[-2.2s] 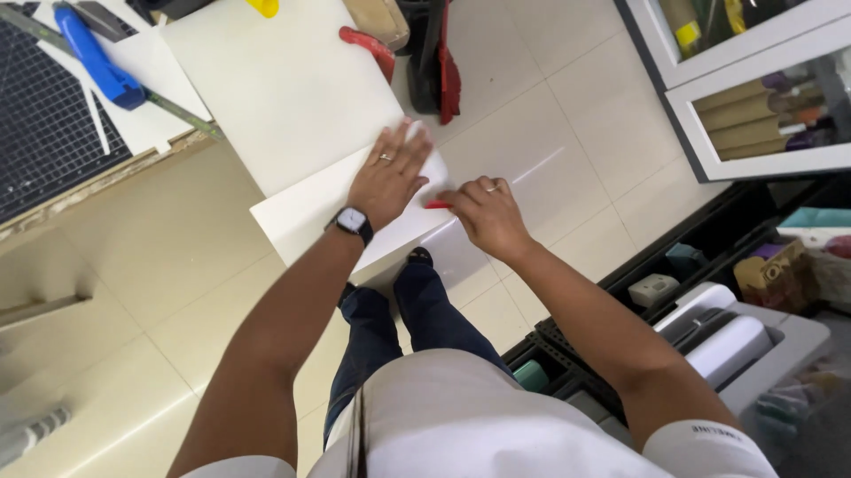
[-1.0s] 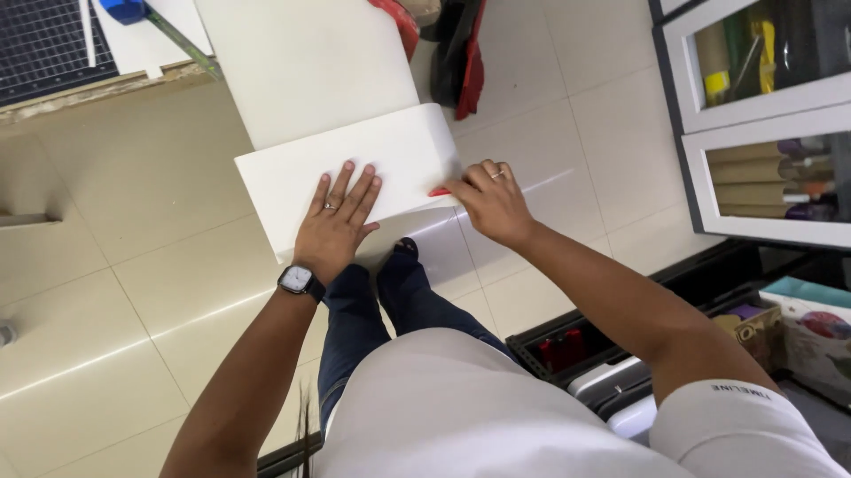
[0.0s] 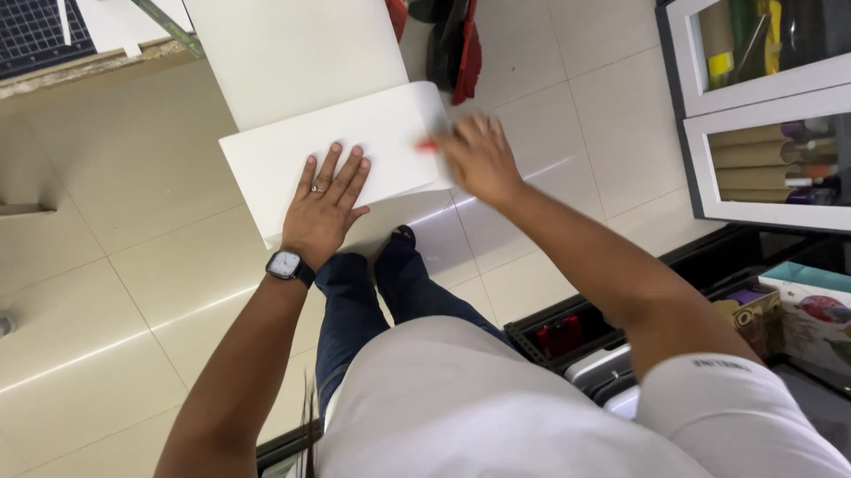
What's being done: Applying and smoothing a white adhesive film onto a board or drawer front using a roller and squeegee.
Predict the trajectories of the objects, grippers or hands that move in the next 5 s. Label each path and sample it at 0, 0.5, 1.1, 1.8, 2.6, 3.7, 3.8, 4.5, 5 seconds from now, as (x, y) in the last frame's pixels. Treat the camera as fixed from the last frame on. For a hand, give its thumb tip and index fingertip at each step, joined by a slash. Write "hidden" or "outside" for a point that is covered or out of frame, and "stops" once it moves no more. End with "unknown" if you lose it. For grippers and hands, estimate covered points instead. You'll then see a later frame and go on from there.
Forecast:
red plastic squeegee: (431, 143) (440, 179) (391, 110) (380, 191) (292, 190) (272, 151) (265, 152) (272, 159) (372, 132)
left hand: (369, 211)/(368, 165) (369, 212)/(370, 167) (327, 224)/(284, 173) (339, 218)/(232, 178) (340, 223)/(248, 184) (344, 224)/(256, 185) (346, 224)/(258, 186) (332, 223)/(258, 183) (322, 227)/(252, 179)
right hand: (452, 146)/(438, 140) (449, 180)/(440, 178) (405, 106)/(391, 100) (380, 182)/(371, 174) (298, 172)/(286, 170) (289, 153)/(278, 145) (288, 151)/(272, 146) (310, 173)/(299, 146) (362, 153)/(351, 124)

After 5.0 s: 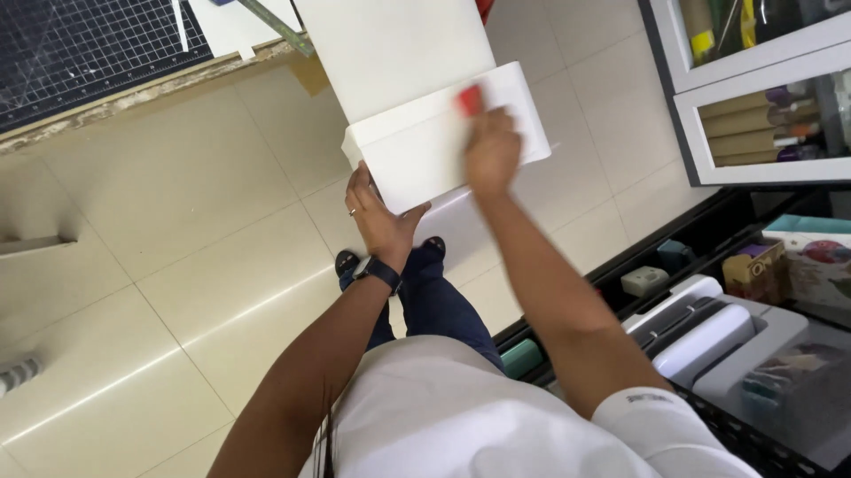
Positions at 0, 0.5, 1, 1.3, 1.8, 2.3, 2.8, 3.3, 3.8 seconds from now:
red plastic squeegee: (471, 102) (495, 90) (393, 190) (387, 161) (387, 179) (371, 152) (375, 150) (384, 177) (391, 180)
right hand: (459, 124)/(452, 96) (477, 120)/(485, 92) (412, 177)/(387, 164) (406, 158)/(382, 150) (405, 170)/(380, 166) (396, 150)/(371, 144) (404, 149)/(376, 147) (405, 164)/(382, 163) (409, 174)/(387, 176)

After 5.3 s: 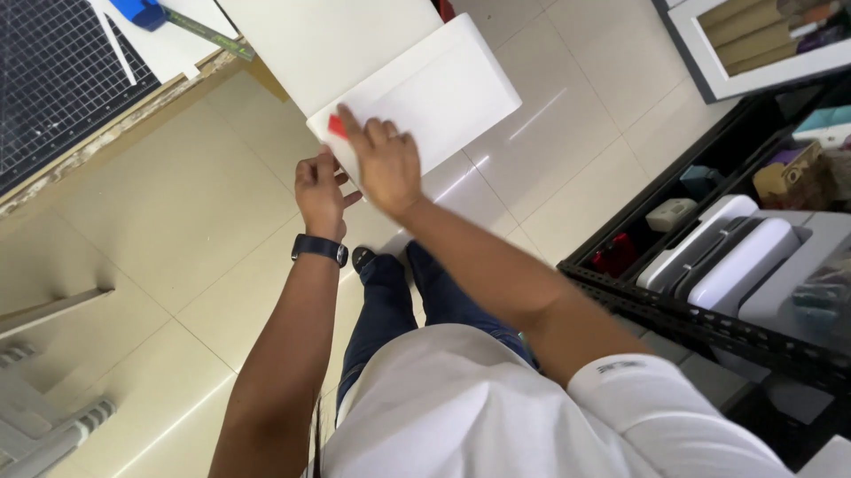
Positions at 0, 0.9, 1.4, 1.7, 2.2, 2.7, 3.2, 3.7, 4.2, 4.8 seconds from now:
red plastic squeegee: (339, 127) (478, 76) (466, 104) (497, 95) (452, 109) (332, 151) (407, 120) (484, 106) (476, 86) (470, 66)
cardboard box wrapped in white sheet: (415, 108) (407, 107) (415, 107) (411, 108) (416, 106) (416, 106) (415, 108) (400, 128) (402, 120) (402, 120)
left hand: (328, 150)/(329, 168) (333, 150)/(330, 161) (336, 150)/(333, 163) (336, 148)/(331, 161) (338, 146)/(328, 156) (329, 141)/(326, 155) (328, 142)/(328, 156) (455, 145)/(441, 115) (457, 137)/(448, 108) (460, 137)/(450, 109)
right hand: (383, 131)/(364, 93) (456, 121)/(459, 95) (472, 138)/(474, 111) (472, 138)/(469, 112) (457, 125)/(464, 108) (400, 143)/(395, 115) (430, 149)/(418, 125) (480, 108)/(485, 92) (491, 79)/(469, 71) (487, 69)/(469, 61)

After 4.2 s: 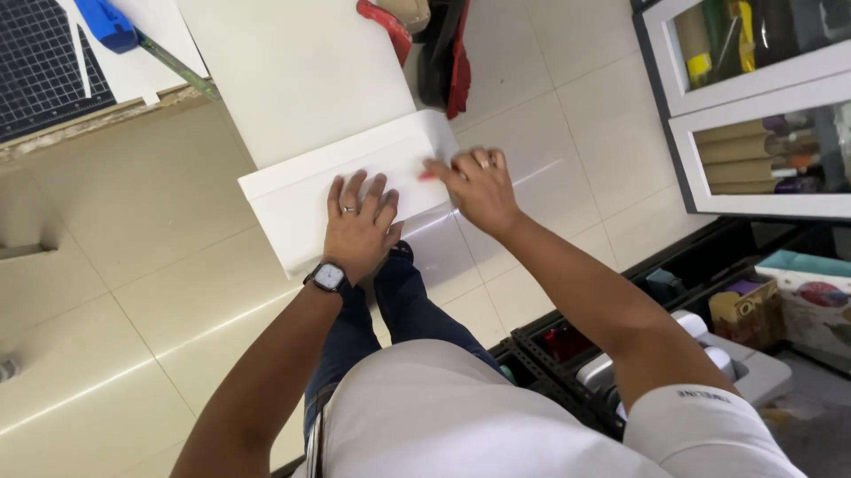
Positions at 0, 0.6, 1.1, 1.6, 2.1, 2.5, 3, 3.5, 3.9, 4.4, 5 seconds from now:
red plastic squeegee: (431, 174) (428, 155) (439, 190) (420, 130) (431, 161) (416, 120) (435, 187) (430, 163) (423, 169) (350, 72) (350, 72)
left hand: (402, 216)/(396, 189) (404, 217)/(398, 190) (404, 215)/(397, 190) (404, 214)/(398, 190) (404, 213)/(396, 188) (409, 218)/(393, 192) (408, 215)/(396, 188) (408, 216)/(397, 190) (406, 214)/(395, 188) (378, 235)/(364, 205) (362, 214)/(322, 193)
right hand: (447, 170)/(426, 158) (445, 161)/(427, 150) (452, 185)/(429, 180) (444, 146)/(422, 132) (446, 147)/(426, 135) (430, 115)/(407, 105) (447, 169)/(423, 158) (451, 169)/(429, 166) (442, 162)/(419, 161) (366, 82)/(354, 42) (413, 127)/(408, 139)

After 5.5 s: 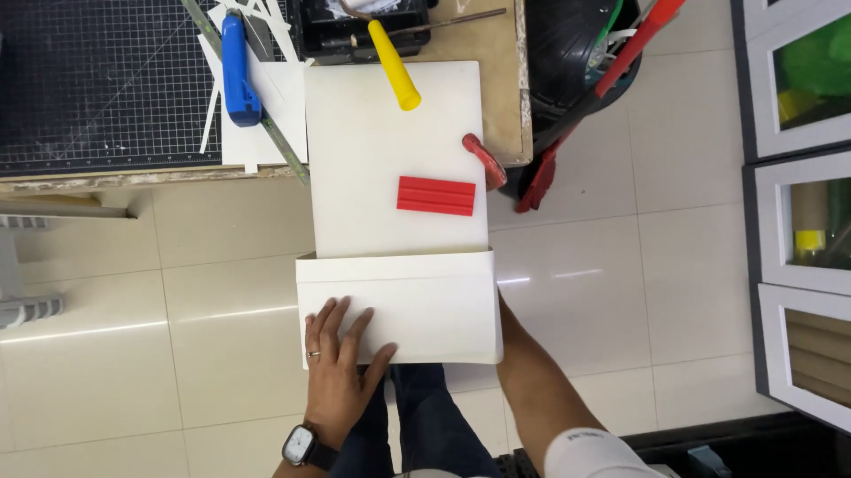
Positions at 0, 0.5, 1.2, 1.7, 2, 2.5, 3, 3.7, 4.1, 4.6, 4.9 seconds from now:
cardboard box wrapped in white sheet: (399, 308) (420, 322) (388, 319) (360, 308) (358, 315) (392, 313) (385, 318) (396, 314) (405, 316) stops
thin brown paintbrush: (445, 23) (445, 23) (449, 14) outside outside outside outside (589, 112) (621, 402) (598, 398) (579, 364)
left hand: (392, 351)/(369, 317) (324, 371)/(307, 319) (384, 395)/(411, 333) (386, 346)/(404, 330) (385, 349)/(401, 332) (402, 347)/(432, 327) (406, 343)/(430, 325) (383, 360)/(402, 336) (270, 414)/(339, 427) (515, 372)/(533, 327) (509, 363)/(536, 328)
right hand: (492, 250)/(476, 262) (537, 301)/(536, 301) outside/(455, 5) outside outside outside outside (610, 90)/(601, 96) (642, 356)/(617, 349) (605, 350)/(584, 345) (581, 326)/(570, 328)

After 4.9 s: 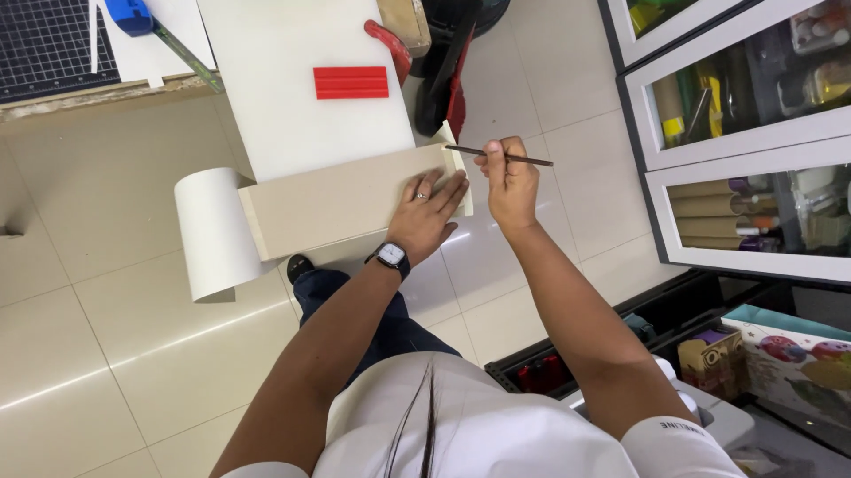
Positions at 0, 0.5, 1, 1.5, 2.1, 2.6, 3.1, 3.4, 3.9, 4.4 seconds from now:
thin brown paintbrush: (499, 155) (506, 155) (520, 199) (518, 195) (518, 213) (525, 196) (533, 169) (532, 156) (528, 138) (531, 173)
left hand: (454, 227)/(468, 184) (450, 222)/(466, 188) (430, 221)/(424, 156) stops
right hand: (497, 143)/(490, 155) (506, 140)/(497, 155) (512, 180)/(503, 194) (512, 184)/(504, 198) (504, 198)/(503, 213) (511, 177)/(504, 191) (538, 150)/(521, 165) (537, 139)/(522, 153) (537, 127)/(522, 143) (539, 153)/(522, 166)

